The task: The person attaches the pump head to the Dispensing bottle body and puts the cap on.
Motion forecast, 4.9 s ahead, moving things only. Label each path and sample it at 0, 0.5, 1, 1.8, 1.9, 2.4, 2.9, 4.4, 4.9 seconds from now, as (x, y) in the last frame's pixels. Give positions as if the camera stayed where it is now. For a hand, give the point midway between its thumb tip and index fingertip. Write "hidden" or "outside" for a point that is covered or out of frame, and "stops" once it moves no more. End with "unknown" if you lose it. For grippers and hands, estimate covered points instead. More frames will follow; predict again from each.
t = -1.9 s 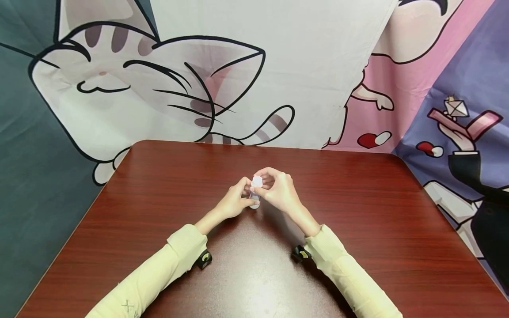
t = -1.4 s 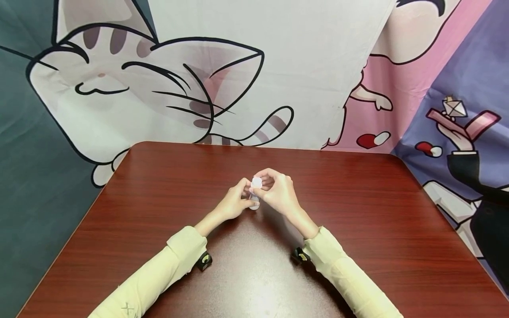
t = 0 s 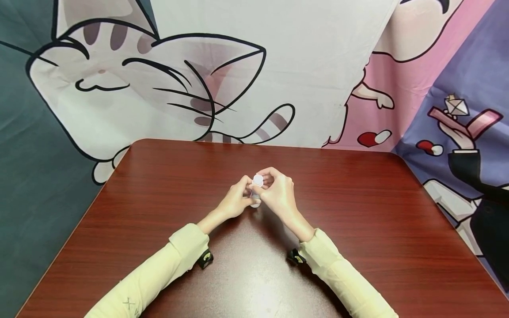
right hand: (254, 181) (254, 182) (253, 182) (256, 180) (258, 180) (263, 183) (273, 184) (283, 187) (283, 190)

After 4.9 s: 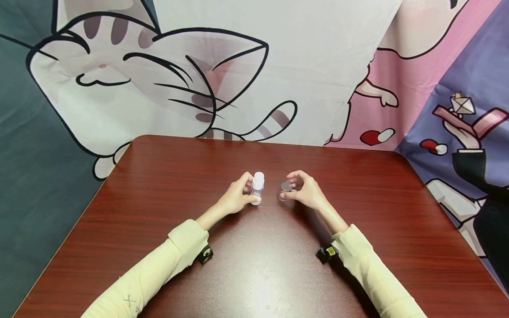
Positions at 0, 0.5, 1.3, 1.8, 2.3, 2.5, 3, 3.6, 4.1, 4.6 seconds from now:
clear plastic cap: (285, 189) (285, 189) (285, 189) (285, 189) (285, 189) (285, 189) (281, 188) (276, 191) stops
right hand: (284, 188) (283, 189) (282, 191) (282, 190) (282, 190) (282, 189) (278, 188) (274, 191) (272, 190) (271, 188)

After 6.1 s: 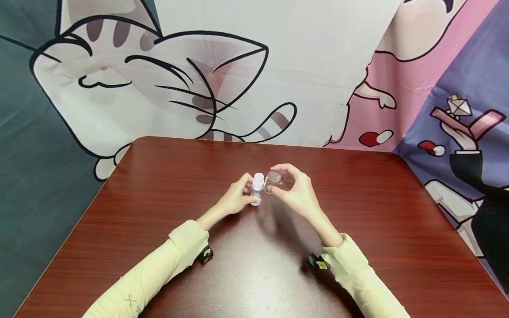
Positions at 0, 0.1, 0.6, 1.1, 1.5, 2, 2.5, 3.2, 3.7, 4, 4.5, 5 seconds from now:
clear plastic cap: (273, 181) (273, 179) (273, 174) (269, 172) (267, 171) (263, 172) (261, 174) (259, 177) stops
right hand: (269, 179) (269, 178) (269, 173) (265, 171) (262, 170) (259, 170) (257, 173) (256, 176) stops

